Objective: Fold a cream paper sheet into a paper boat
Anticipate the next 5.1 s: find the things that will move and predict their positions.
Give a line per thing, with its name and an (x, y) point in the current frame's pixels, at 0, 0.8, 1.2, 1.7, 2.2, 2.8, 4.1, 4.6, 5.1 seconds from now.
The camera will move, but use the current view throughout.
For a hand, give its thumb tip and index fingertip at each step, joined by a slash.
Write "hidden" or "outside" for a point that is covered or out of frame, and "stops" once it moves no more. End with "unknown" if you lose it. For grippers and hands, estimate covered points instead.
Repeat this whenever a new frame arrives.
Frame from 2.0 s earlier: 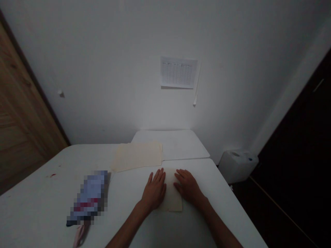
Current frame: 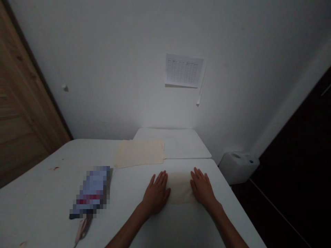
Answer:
cream paper sheet: (180, 188) (176, 195) (175, 191) (172, 181) (169, 183) (171, 194) (172, 186) (172, 187) (174, 182)
left hand: (169, 189)/(169, 176) (167, 188)/(164, 175) (163, 181)/(159, 170) (163, 179)/(161, 181) (160, 178)/(160, 179) (159, 182)/(163, 182) (164, 179)/(163, 180) (164, 179)/(164, 178) (166, 192)/(173, 185)
right hand: (191, 181)/(190, 172) (181, 185)/(181, 177) (179, 180)/(181, 180) (181, 175)/(181, 176) (180, 178)/(181, 178) (184, 174)/(178, 178) (176, 183)/(176, 175) (176, 185)/(176, 174) (178, 180)/(179, 170)

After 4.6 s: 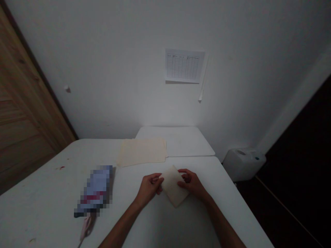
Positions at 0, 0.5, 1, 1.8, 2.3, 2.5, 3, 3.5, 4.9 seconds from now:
cream paper sheet: (174, 186) (176, 180) (172, 186) (173, 193) (173, 193) (174, 193) (174, 194) (175, 197) (172, 197)
left hand: (166, 178)/(166, 177) (168, 191)/(176, 184) (166, 177)/(166, 180) (167, 177)/(164, 178) stops
right hand: (178, 184)/(178, 173) (180, 179)/(181, 168) (184, 173)/(179, 170) (175, 176)/(175, 170) (175, 176)/(176, 170) (175, 177)/(175, 171) (175, 176)/(175, 171) (174, 178)/(174, 177) (179, 175)/(180, 178)

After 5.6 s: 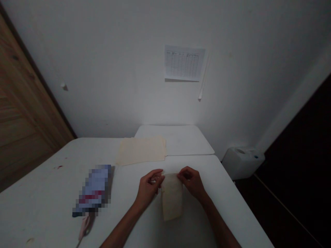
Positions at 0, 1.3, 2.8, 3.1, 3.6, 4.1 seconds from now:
cream paper sheet: (172, 196) (163, 195) (173, 197) stops
left hand: (165, 176)/(163, 173) (163, 175)/(162, 176) (168, 178)/(166, 181) stops
right hand: (178, 176)/(180, 176) (177, 183)/(180, 186) (175, 176)/(178, 171) (176, 177)/(178, 172) (175, 176)/(177, 172) (175, 177)/(176, 176)

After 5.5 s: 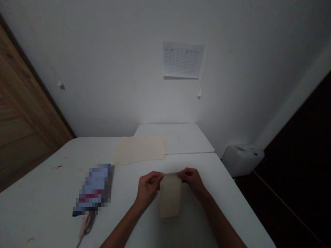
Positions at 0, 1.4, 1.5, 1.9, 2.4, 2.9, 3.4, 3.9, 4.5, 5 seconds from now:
cream paper sheet: (170, 195) (173, 193) (173, 193) (174, 192) (178, 194) (177, 195) (178, 196) (178, 196) (174, 184) (166, 185)
left hand: (164, 176)/(164, 178) (163, 175)/(164, 177) (162, 175)/(165, 178) (165, 176)/(165, 179) (165, 177)/(165, 181) (165, 178)/(166, 181) (165, 180)/(167, 182) (168, 182)/(169, 184) (158, 171)/(160, 172) (160, 171)/(163, 175)
right hand: (178, 174)/(179, 176) (180, 171)/(179, 172) (180, 170)/(179, 170) (182, 167)/(178, 170) (186, 173)/(183, 176) (181, 175)/(179, 175) (181, 174)/(180, 176) (181, 173)/(180, 176) (188, 172)/(190, 169) (175, 182)/(170, 176)

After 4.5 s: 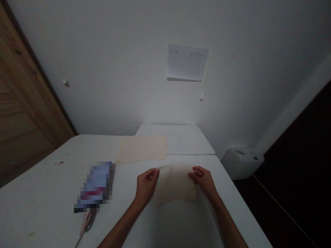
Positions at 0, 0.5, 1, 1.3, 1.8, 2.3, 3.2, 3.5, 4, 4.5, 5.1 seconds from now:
cream paper sheet: (175, 185) (167, 185) (168, 189) (171, 192) stops
left hand: (160, 171)/(161, 172) (161, 171)/(164, 175) (165, 173)/(166, 174) (166, 175)/(167, 176) (166, 174)/(165, 175) stops
right hand: (189, 173)/(191, 170) (176, 182)/(172, 176) (173, 181)/(174, 171) (173, 172)/(175, 164) (173, 174)/(175, 167) (174, 173)/(175, 167) (177, 172)/(175, 173) (178, 171)/(175, 173) (179, 171)/(176, 172) (178, 171)/(176, 173) (177, 172)/(175, 175)

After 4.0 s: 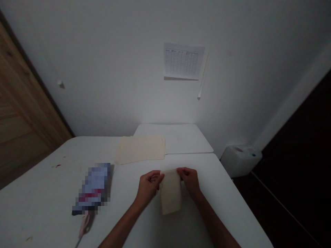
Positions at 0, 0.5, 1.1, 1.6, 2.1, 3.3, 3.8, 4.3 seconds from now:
left hand: (165, 174)/(163, 176) (165, 174)/(162, 176) (163, 174)/(162, 176) (160, 178)/(161, 180) (161, 177)/(161, 179) (161, 177)/(161, 179) (161, 177)/(161, 176) (170, 202)/(174, 184)
right hand: (177, 170)/(175, 172) (177, 170)/(174, 172) (176, 171)/(174, 175) (176, 175)/(175, 176) (176, 176)/(173, 175) (179, 201)/(175, 176) (180, 211)/(175, 178) (181, 211)/(175, 178)

